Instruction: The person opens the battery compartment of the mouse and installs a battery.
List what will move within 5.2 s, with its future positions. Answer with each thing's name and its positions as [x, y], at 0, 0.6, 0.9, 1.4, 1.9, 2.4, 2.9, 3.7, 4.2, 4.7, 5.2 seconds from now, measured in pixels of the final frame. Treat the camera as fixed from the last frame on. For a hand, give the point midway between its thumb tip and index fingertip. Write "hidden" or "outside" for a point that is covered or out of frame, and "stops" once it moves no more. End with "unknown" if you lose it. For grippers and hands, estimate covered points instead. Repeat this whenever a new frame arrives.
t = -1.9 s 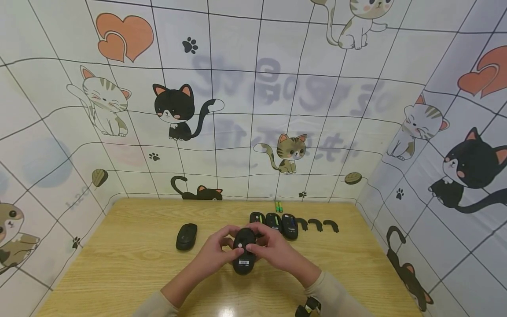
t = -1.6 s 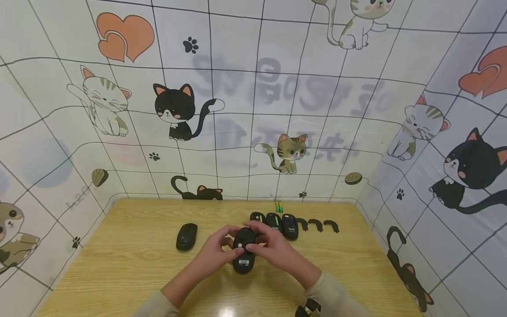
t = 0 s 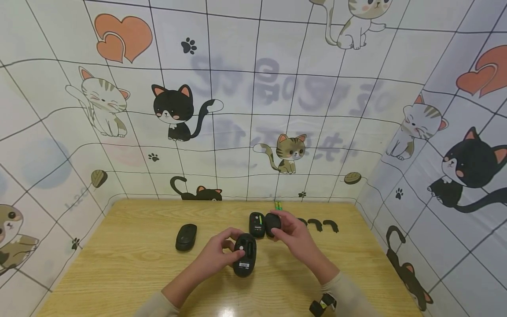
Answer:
black battery cover: [273, 221] [290, 221] [304, 218] [326, 216] [336, 217] [343, 218] [346, 221] [345, 222] stops
right hand: [274, 221] [293, 220] [306, 218] [329, 215] [339, 216] [346, 218] [348, 220] [348, 222] [347, 223] [347, 224] [348, 219]

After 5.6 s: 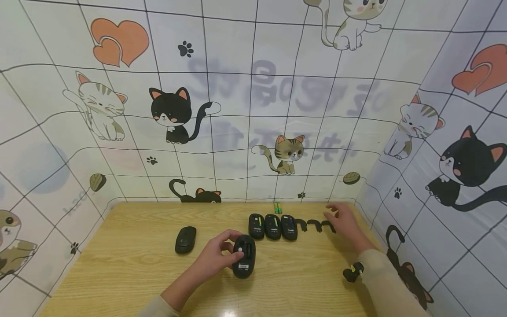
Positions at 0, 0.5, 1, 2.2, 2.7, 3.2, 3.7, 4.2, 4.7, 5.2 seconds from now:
green battery: [280, 209] [280, 209] [280, 209] [279, 207] [281, 207] [281, 203] [279, 203] [276, 205] [273, 211] [267, 219]
right hand: [329, 210] [302, 205] [287, 203] [283, 207] [284, 205] [285, 201] [281, 201] [279, 205] [276, 210] [271, 217]

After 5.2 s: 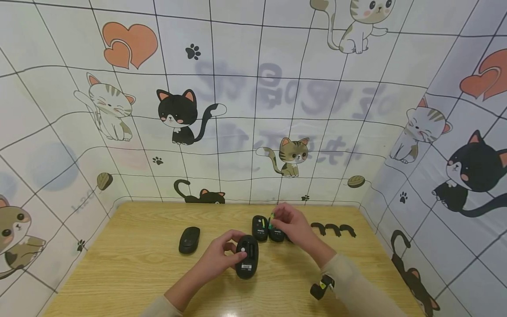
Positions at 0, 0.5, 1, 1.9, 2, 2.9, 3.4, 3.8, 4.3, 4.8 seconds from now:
green battery: [271, 220] [264, 228] [257, 236] [252, 247] stops
right hand: [274, 219] [267, 225] [260, 233] [255, 242] [254, 243] [253, 244] [254, 245] [256, 240] stops

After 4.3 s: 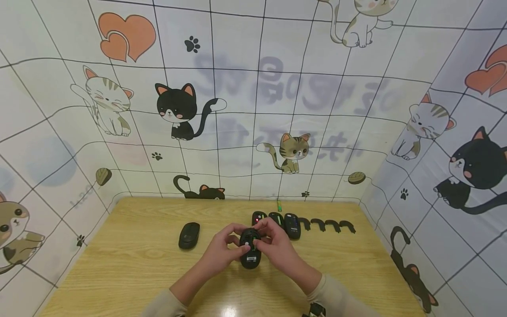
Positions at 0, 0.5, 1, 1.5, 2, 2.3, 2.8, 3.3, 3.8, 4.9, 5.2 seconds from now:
black wireless mouse: [250, 248] [248, 248] [246, 244] [246, 243] [247, 241] [246, 241] [243, 237] [241, 233] [240, 226] stops
green battery: [253, 241] [252, 241] [250, 238] [250, 236] [251, 234] [250, 234] [247, 231] [244, 227] [244, 220] stops
left hand: [253, 239] [251, 238] [247, 231] [248, 231] [249, 240] [248, 241] [243, 238] [241, 233] [241, 226] stops
right hand: [257, 236] [255, 236] [250, 244] [251, 244] [251, 242] [250, 241] [247, 238] [245, 234] [244, 227] stops

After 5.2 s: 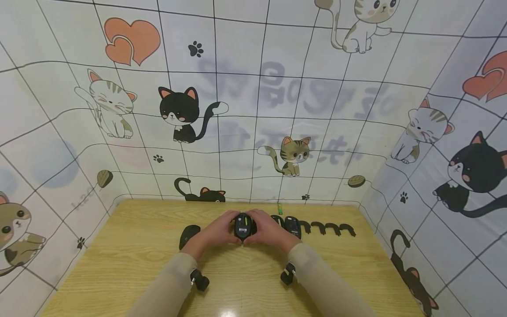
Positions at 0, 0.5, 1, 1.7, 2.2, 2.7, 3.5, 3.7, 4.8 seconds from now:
left hand: [245, 228] [246, 229] [245, 228] [234, 225] [216, 227] [201, 230] [191, 239] stops
right hand: [246, 229] [246, 229] [247, 228] [239, 225] [227, 228] [213, 231] [195, 238] [193, 241] [193, 242]

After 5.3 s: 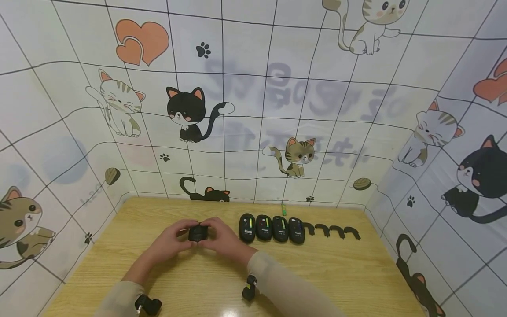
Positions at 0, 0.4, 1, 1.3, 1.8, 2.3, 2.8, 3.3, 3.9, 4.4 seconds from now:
black wireless mouse: [198, 233] [204, 229] [214, 226] [220, 225] [229, 225] [237, 226] [243, 227] [246, 229] [248, 235] [247, 238]
left hand: [201, 235] [206, 230] [216, 226] [221, 227] [229, 226] [239, 227] [244, 229] [247, 229] stops
right hand: [201, 235] [206, 230] [218, 227] [225, 225] [232, 225] [241, 227] [247, 229] [249, 228] stops

